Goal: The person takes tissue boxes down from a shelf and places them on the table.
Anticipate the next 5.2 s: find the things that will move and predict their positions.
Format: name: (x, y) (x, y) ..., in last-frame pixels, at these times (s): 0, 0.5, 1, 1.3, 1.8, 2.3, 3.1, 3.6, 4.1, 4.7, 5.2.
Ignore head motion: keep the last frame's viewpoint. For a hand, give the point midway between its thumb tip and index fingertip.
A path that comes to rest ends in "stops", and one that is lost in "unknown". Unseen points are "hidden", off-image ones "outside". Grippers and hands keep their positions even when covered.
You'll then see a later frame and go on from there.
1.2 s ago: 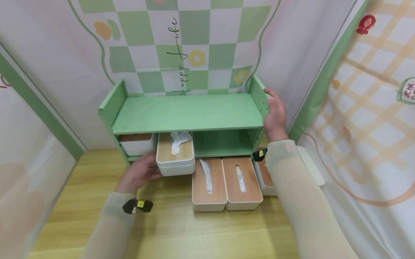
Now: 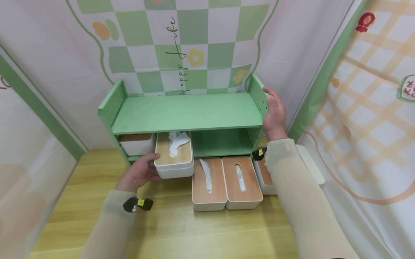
white tissue box with pale bamboo lid and crumpled tissue: (174, 154) (173, 155) (173, 157) (172, 160) (170, 165) (167, 171) (162, 185) (163, 191) stops
left hand: (170, 156) (169, 159) (167, 161) (166, 162) (163, 168) (160, 175) (155, 189) (156, 194) (158, 196) (160, 195) (164, 196)

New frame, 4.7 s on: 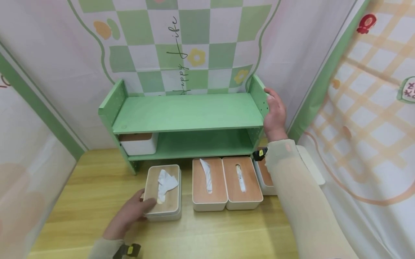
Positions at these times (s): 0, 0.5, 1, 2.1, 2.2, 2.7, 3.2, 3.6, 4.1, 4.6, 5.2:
white tissue box with pale bamboo lid and crumpled tissue: (163, 192) (163, 192) (168, 189) (176, 186) stops
left hand: (160, 195) (164, 196) (168, 193) (175, 190) (176, 190) (177, 190) (177, 190) (177, 190) (176, 188) (171, 179) (159, 151)

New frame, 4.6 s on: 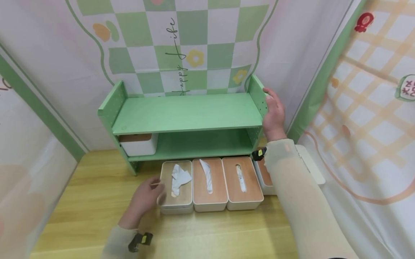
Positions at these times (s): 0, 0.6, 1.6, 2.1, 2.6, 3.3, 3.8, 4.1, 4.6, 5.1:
white tissue box with orange wooden lid and yellowish slot: (139, 142) (139, 142) (139, 142) (141, 143) (144, 144) (146, 146) (146, 148) (147, 149) stops
left hand: (170, 179) (159, 152) (157, 144) (160, 144) (164, 144) (166, 145) (167, 148) (168, 151) (169, 154) (169, 156)

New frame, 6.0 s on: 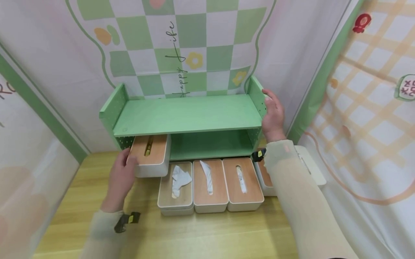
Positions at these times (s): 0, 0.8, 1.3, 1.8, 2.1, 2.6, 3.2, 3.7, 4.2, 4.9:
white tissue box with orange wooden lid and yellowish slot: (150, 154) (149, 155) (149, 157) (149, 157) (148, 159) (143, 164) (134, 177) (134, 185) (135, 189) (139, 192)
left hand: (140, 150) (140, 158) (141, 157) (141, 157) (140, 159) (135, 167) (126, 182) (126, 192) (128, 194) (132, 200)

